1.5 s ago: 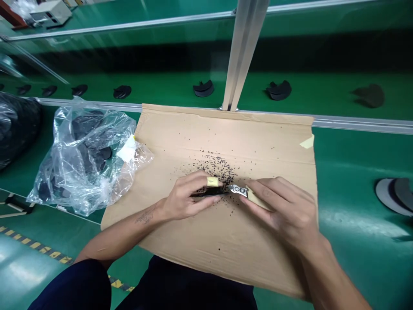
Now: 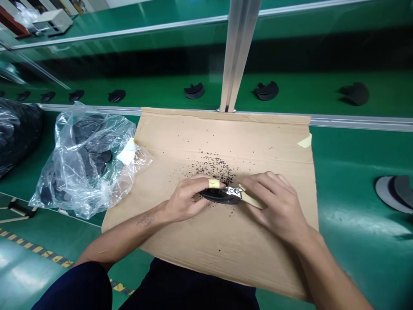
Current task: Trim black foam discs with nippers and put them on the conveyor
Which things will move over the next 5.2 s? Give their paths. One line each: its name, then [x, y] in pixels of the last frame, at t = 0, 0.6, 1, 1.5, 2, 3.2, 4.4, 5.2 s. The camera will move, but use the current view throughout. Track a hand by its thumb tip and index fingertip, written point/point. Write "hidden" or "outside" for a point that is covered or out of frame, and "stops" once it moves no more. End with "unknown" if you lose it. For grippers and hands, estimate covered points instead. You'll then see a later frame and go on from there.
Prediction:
cream-handled nippers: [245, 195] [244, 199] [248, 196] [258, 177] [268, 174] [268, 178] stops
black foam disc: [219, 196] [219, 199] [218, 197] [213, 180] [162, 77] [135, 92] stops
curved black piece with stem: [194, 90] [194, 90] [194, 90] [194, 90] [194, 90] [231, 179] [223, 195] [233, 191]
black foam disc: hidden hidden hidden hidden hidden hidden [221, 185] [211, 186]
left hand: [214, 192]/[228, 184] [218, 197]/[226, 191] [219, 198]/[227, 189] [209, 176]/[219, 173] [169, 87]/[171, 83] [192, 179]/[196, 172] [216, 182]/[216, 165] [212, 183]/[205, 181]
right hand: [244, 188]/[238, 182] [249, 185]/[238, 186] [249, 186]/[238, 184] [249, 177]/[253, 171] [264, 171]/[265, 167] [231, 197]/[232, 191] [233, 200]/[233, 200] [231, 193]/[237, 202]

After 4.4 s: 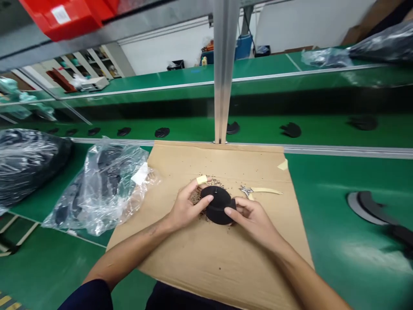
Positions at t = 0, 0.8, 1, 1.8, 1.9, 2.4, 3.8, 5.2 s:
cream-handled nippers: [254, 193] [254, 193] [254, 193] [254, 193] [254, 193] [254, 193] [254, 193] [230, 206]
curved black piece with stem: [220, 214] [229, 211] [223, 218] [217, 233] [217, 234] [218, 227] [216, 224] [216, 215]
black foam disc: [215, 197] [207, 199] [202, 199] [211, 215] [211, 215] [210, 210] [208, 213] [207, 205]
left hand: [211, 195]/[210, 182] [208, 196]/[202, 195] [208, 195]/[204, 185] [216, 208]/[222, 198] [216, 208]/[222, 198] [218, 212]/[220, 195] [216, 217]/[218, 207] [214, 210]/[216, 200]
right hand: [224, 206]/[225, 211] [223, 205]/[229, 214] [220, 205]/[230, 218] [214, 211]/[225, 224] [214, 212]/[227, 224] [216, 211]/[223, 223] [220, 216]/[211, 212] [227, 211]/[222, 196]

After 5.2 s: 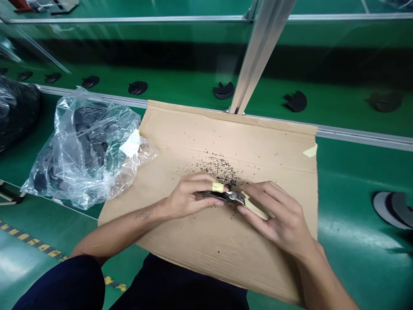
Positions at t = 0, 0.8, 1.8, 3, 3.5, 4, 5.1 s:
cream-handled nippers: [248, 202] [251, 198] [235, 224] [249, 203] [252, 201] [254, 191] [269, 200]
curved black piece with stem: [218, 196] [210, 198] [229, 198] [227, 204] [226, 203] [222, 200] [218, 195]
black foam disc: [217, 195] [210, 197] [228, 198] [227, 203] [226, 203] [222, 200] [218, 195]
left hand: [225, 203]/[229, 190] [225, 204]/[231, 190] [218, 194]/[228, 190] [218, 195]/[232, 192] [221, 200]/[230, 191] [225, 201]/[228, 189] [226, 198]/[226, 192]
right hand: [240, 204]/[237, 188] [244, 195]/[244, 188] [239, 210]/[232, 207] [250, 194]/[244, 190] [257, 192]/[243, 188] [251, 188]/[248, 178] [245, 197]/[247, 183]

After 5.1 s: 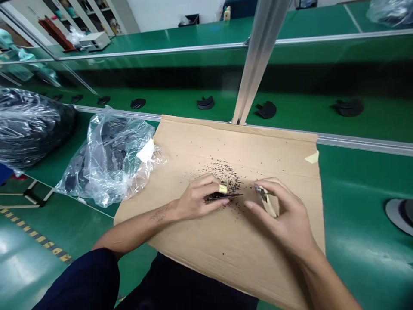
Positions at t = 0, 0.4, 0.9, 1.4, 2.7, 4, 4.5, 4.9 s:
cream-handled nippers: [267, 200] [253, 221] [257, 213] [247, 208] [277, 184] stops
curved black piece with stem: [221, 196] [222, 200] [216, 201] [213, 199] [176, 105] [162, 108] stops
black foam disc: [221, 196] [221, 199] [216, 200] [213, 199] [176, 105] [162, 108] stops
curved black piece with stem: [206, 103] [206, 103] [206, 103] [206, 103] [206, 103] [241, 195] [241, 197] [237, 202]
left hand: [229, 199]/[229, 193] [230, 210]/[230, 197] [226, 208]/[228, 199] [227, 207]/[229, 199] [173, 105]/[176, 104] [138, 144]/[134, 138] [134, 142]/[131, 138] [123, 139]/[130, 141]
right hand: [245, 197]/[247, 185] [235, 214]/[236, 212] [243, 206]/[239, 198] [241, 202]/[236, 194] [268, 185]/[270, 178] [252, 193]/[247, 189] [248, 194]/[245, 191] [243, 208]/[243, 190]

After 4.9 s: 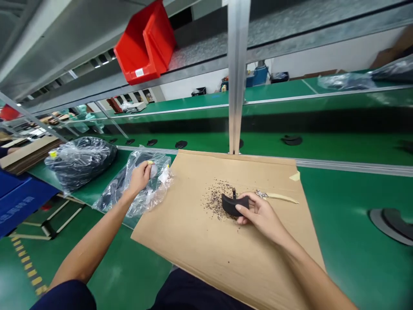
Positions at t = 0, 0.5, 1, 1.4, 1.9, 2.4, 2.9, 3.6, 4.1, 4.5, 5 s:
cream-handled nippers: [271, 196] [271, 196] [271, 196] [271, 196] [271, 196] [271, 196] [271, 196] [271, 196] [271, 196] [263, 195] [254, 201]
curved black piece with stem: [234, 205] [233, 219] [236, 233] [233, 237] [230, 226] [231, 229] [229, 232] [230, 231] [233, 235] [228, 224] [226, 220]
black foam disc: hidden [230, 202] [227, 204] [226, 206] [224, 202] [224, 203] [223, 207] [223, 206] [224, 207] [220, 200] [218, 198]
left hand: [154, 163]/[157, 165] [232, 202]/[237, 192] [229, 202]/[231, 195] [230, 205]/[233, 195] [230, 204]/[231, 191] [227, 207]/[231, 188] [229, 209]/[230, 201] [228, 213]/[230, 200] [228, 206]/[232, 200] [226, 201]/[227, 193] [226, 200]/[227, 193]
right hand: [235, 202]/[238, 197] [235, 205]/[236, 208] [230, 204]/[233, 211] [230, 201]/[241, 218] [233, 203]/[231, 212] [235, 210]/[226, 199] [235, 210]/[226, 200] [234, 211]/[226, 202] [234, 212]/[229, 204] [250, 203]/[253, 187] [247, 199]/[242, 187]

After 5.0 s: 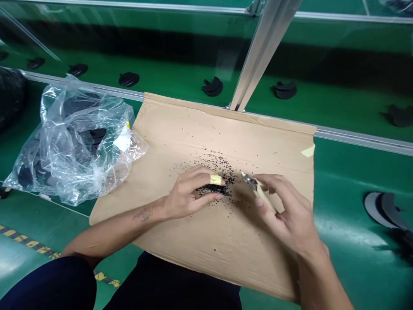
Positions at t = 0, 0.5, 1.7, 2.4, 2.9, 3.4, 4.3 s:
cream-handled nippers: [261, 190] [249, 202] [247, 203] [251, 202] [249, 201] [248, 201] [239, 214]
curved black piece with stem: [212, 189] [214, 193] [214, 196] [213, 195] [218, 205] [220, 206] [222, 196]
black foam disc: [212, 189] [213, 192] [214, 195] [212, 194] [217, 204] [220, 206] [222, 196]
left hand: [224, 194]/[225, 183] [225, 198]/[229, 187] [225, 200]/[229, 190] [224, 200]/[228, 190] [229, 212]/[232, 202] [229, 214]/[233, 203] [221, 196]/[229, 190]
right hand: [256, 193]/[251, 176] [241, 201]/[238, 184] [238, 198]/[235, 186] [241, 200]/[237, 187] [230, 200]/[235, 187] [231, 199]/[233, 187] [235, 204]/[230, 196]

